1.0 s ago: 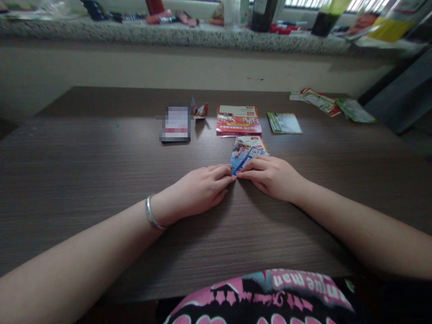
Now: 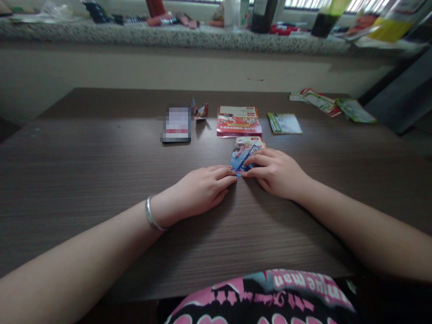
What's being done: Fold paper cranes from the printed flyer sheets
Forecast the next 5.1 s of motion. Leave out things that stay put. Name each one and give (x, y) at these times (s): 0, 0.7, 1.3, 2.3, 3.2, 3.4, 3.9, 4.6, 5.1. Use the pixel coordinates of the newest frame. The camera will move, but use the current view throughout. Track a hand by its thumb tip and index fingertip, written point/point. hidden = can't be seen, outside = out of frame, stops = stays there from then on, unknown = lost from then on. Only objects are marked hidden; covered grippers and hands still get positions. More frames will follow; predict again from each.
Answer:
partly folded red and blue flyer sheet: (245, 155) (247, 156) (249, 157) (246, 159) (236, 167) (237, 169) (239, 176) (242, 179) (236, 181)
left hand: (230, 189)/(239, 182) (228, 190)/(238, 184) (226, 188)/(235, 184) (215, 190)/(221, 184) (228, 191)/(234, 160) (231, 194)/(233, 162) (234, 206)/(238, 173) (230, 197)/(232, 167) (228, 206)/(225, 165)
right hand: (252, 176)/(243, 177) (277, 158)/(269, 163) (282, 152)/(266, 154) (255, 178)/(243, 176) (260, 182)/(243, 184) (260, 183)/(246, 187) (256, 182)/(248, 150) (261, 193)/(250, 177) (251, 199)/(242, 174)

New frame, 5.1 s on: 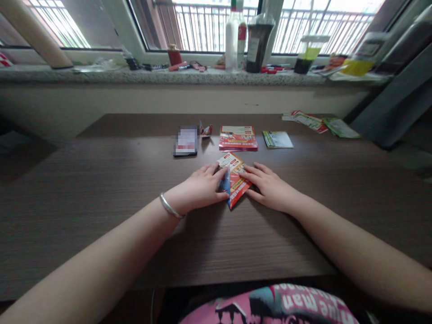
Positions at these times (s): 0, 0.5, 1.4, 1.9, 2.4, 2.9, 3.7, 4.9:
left hand: (228, 195)/(227, 168) (226, 182)/(223, 153) (227, 195)/(238, 188) (232, 199)/(243, 192) (232, 198)/(243, 191) (232, 201)/(245, 193) (234, 214)/(247, 198) (236, 214)/(241, 190)
right hand: (245, 191)/(239, 174) (245, 191)/(238, 171) (249, 192)/(247, 184) (250, 185)/(246, 183) (247, 179)/(246, 178) (252, 173)/(251, 174) (253, 170)/(250, 171) (246, 176)/(252, 176)

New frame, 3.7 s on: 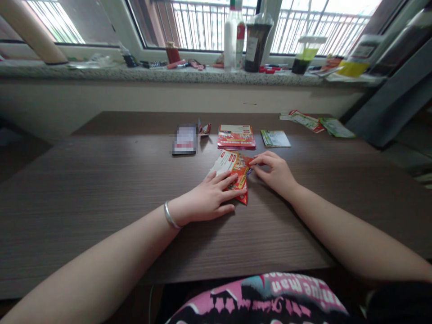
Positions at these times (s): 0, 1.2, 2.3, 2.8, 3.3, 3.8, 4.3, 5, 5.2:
partly folded red and blue flyer sheet: (234, 173) (232, 173) (232, 173) (234, 176) (233, 185) (233, 179) (229, 170) stops
left hand: (234, 209)/(247, 193) (236, 209)/(241, 186) (228, 188)/(226, 156) (238, 200)/(234, 160) (232, 193)/(233, 156) (226, 185)/(232, 156) (231, 179)/(227, 159) (230, 177)/(231, 164) (230, 174)/(230, 166)
right hand: (252, 166)/(249, 167) (245, 172)/(251, 172) (246, 171)/(246, 170) (246, 169)/(251, 169) (243, 178)/(242, 178) (243, 177)/(248, 176) (243, 179)/(242, 180) (245, 176)/(241, 178) (244, 174)/(243, 173)

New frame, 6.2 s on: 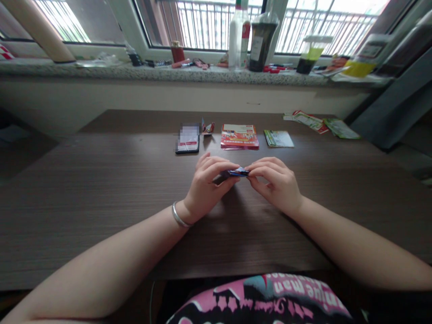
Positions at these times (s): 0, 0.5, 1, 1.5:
left hand: (239, 177)/(239, 171) (236, 176)/(234, 175) (236, 177)/(233, 176) (237, 177)/(232, 178)
right hand: (250, 178)/(249, 180) (252, 175)/(250, 174) (249, 174)/(247, 170) (251, 178)/(247, 174)

